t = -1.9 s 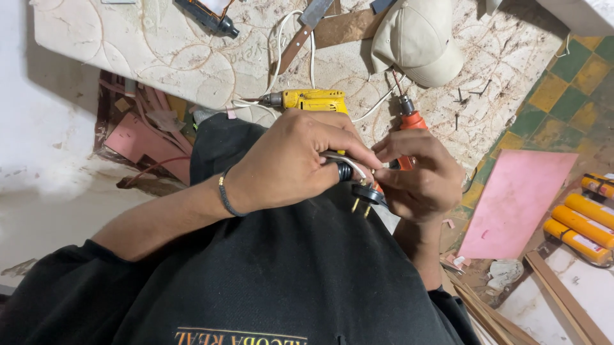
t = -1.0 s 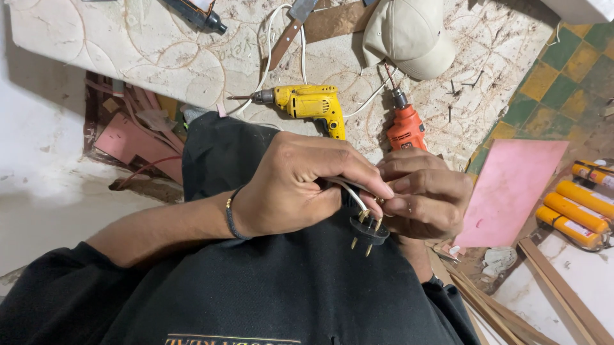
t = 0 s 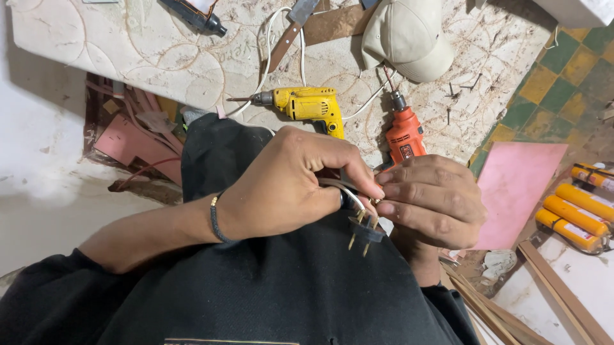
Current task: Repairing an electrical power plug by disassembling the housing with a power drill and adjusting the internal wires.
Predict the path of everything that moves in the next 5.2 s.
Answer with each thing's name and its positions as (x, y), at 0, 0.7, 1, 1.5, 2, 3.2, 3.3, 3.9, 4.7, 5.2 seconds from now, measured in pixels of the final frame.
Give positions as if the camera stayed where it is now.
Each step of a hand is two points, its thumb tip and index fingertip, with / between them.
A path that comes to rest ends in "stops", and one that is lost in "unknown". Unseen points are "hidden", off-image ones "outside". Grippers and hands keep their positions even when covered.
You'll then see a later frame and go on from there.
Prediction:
black two-prong plug: (366, 229) (370, 236) (376, 227) (370, 209) (319, 115) (335, 161) (330, 167) (352, 165) (366, 214) hidden
white power cord: (343, 189) (352, 190) (354, 188) (286, 116) (252, 106) (251, 124) (250, 120) (246, 132) (339, 181) (295, 129)
left hand: (354, 196)/(374, 196) (387, 215)/(393, 202) (353, 197)/(388, 196) (367, 173)/(378, 184) (342, 151)/(371, 140) (357, 175)/(378, 164) (365, 170)/(375, 170) (353, 184)/(362, 182) (378, 201)/(385, 184) (377, 198)/(374, 201)
right hand: (377, 209)/(381, 211) (389, 213)/(415, 215) (404, 235)/(408, 200) (390, 164)/(393, 171) (378, 153)/(379, 159) (387, 156)/(390, 159) (386, 158)/(389, 162) (393, 161)/(394, 165) (374, 179)/(401, 182) (384, 190)/(382, 191)

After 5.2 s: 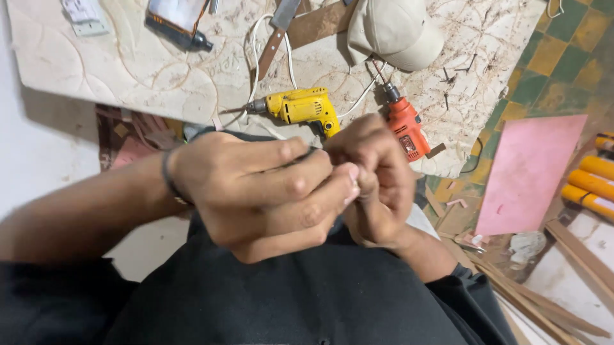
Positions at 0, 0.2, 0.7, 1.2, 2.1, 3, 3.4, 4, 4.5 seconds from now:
black two-prong plug: hidden hidden hidden (383, 166) (386, 201) (380, 171) (386, 173) (365, 176) (356, 198)
white power cord: (261, 125) (275, 150) (292, 192) (362, 142) (353, 158) (248, 139) (359, 150) (315, 143) (296, 172)
left hand: (347, 181)/(346, 185) (300, 197)/(314, 189) (268, 280)/(286, 254) (362, 152)/(391, 154) (364, 177)/(392, 160) (358, 162)/(380, 149) (356, 162)/(384, 136) (363, 144)/(372, 148) (349, 179)/(359, 186)
right hand: (359, 174)/(360, 177) (331, 183)/(320, 178) (312, 250)/(317, 253) (409, 176)/(431, 147) (407, 180)/(417, 169) (399, 131)/(399, 138) (403, 133)/(401, 144) (370, 138)/(366, 139) (375, 182)/(370, 178)

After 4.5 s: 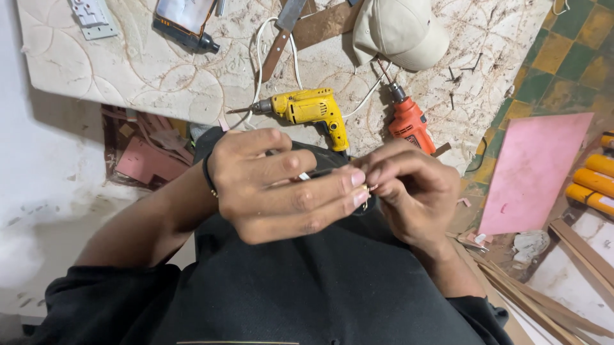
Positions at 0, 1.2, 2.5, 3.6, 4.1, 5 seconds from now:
black two-prong plug: (363, 204) (339, 242) hidden (352, 237) (339, 197) hidden
white power cord: (302, 175) (249, 143) (250, 151) (228, 135) (300, 170) (266, 148)
left hand: (356, 184)/(366, 192) (344, 208)/(347, 220) (324, 206)/(341, 187) (338, 212)/(335, 219) (299, 217)/(325, 172) (317, 226)/(322, 232)
right hand: (383, 186)/(378, 181) (379, 212)/(378, 215) (382, 199)/(389, 189) (372, 217)/(374, 210) (358, 191)/(362, 181) (345, 215)/(340, 210)

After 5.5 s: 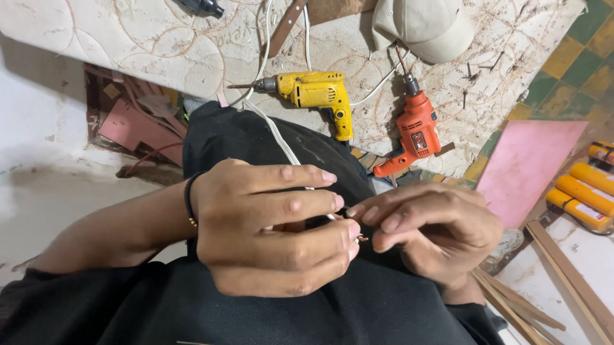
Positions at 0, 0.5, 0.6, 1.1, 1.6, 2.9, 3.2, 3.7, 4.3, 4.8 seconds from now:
white power cord: (285, 147) (299, 145) (300, 142) (288, 124) (280, 140) (286, 158) (281, 159) (279, 161) (268, 162) (263, 158)
left hand: (355, 245)/(350, 254) (371, 238)/(354, 257) (375, 232)/(359, 257) (367, 232)/(369, 223) (383, 241)/(377, 241) (384, 270)/(391, 295) (383, 277)/(380, 295) (383, 290)/(374, 291) (380, 305)/(367, 305) (379, 296)/(372, 293)
right hand: (374, 232)/(382, 224) (379, 234)/(379, 235) (375, 233)/(379, 232) (394, 239)/(397, 236) (403, 246)/(406, 251) (391, 289)/(397, 276) (386, 298)/(397, 283) (388, 307)/(396, 289) (392, 315)/(391, 294) (384, 303)/(389, 284)

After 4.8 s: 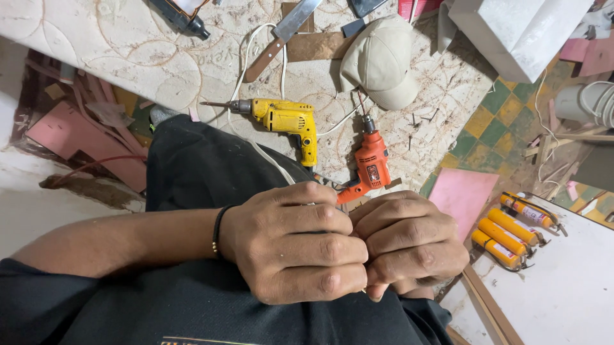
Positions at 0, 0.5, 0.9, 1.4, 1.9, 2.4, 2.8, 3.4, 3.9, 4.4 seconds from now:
black two-prong plug: hidden hidden hidden (368, 217) (372, 207) (370, 207) (370, 206) (385, 181) (394, 177) (397, 180)
white power cord: (272, 161) (269, 165) (270, 165) (267, 172) (266, 172) (260, 172) (258, 171) (269, 159) (279, 163) (269, 169)
left hand: (372, 276)/(368, 273) (358, 261)/(370, 258) (369, 263)/(381, 252) (376, 274)/(377, 273) (386, 265)/(388, 261) (385, 271)/(386, 266) (384, 269)/(381, 269) (383, 221)/(386, 226) (362, 214)/(392, 200) (385, 192)/(388, 181)
right hand: (371, 289)/(371, 276) (362, 269)/(383, 261) (372, 282)/(381, 263) (392, 293)/(391, 284) (390, 284)/(404, 272) (383, 293)/(402, 277) (381, 280)/(396, 273) (389, 243)/(399, 225) (392, 212)/(403, 207) (395, 226)/(397, 217)

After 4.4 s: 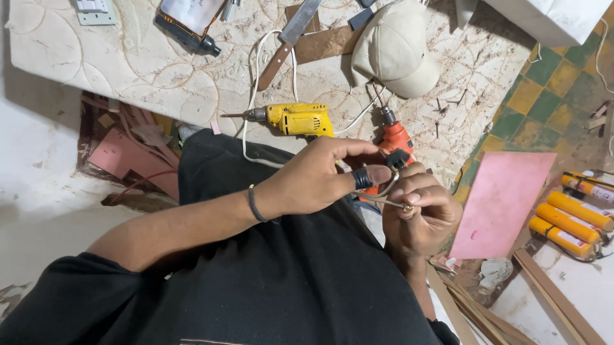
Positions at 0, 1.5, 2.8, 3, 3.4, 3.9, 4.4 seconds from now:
black two-prong plug: (397, 160) (365, 174) (358, 184) (356, 184) (350, 188) (342, 191) (347, 194)
white power cord: (267, 163) (283, 137) (277, 142) (275, 142) (261, 154) (268, 148) (266, 151)
left hand: (384, 174)/(391, 162) (348, 182)/(397, 148) (332, 188)/(375, 170) (329, 187)/(371, 169) (330, 192)/(366, 175) (334, 201)/(358, 186) (336, 205)/(369, 186)
right hand: (405, 210)/(409, 200) (373, 193)/(378, 185) (368, 194)/(386, 168) (365, 193)/(383, 168) (355, 198)/(357, 172) (350, 204)/(351, 185) (353, 201)/(364, 179)

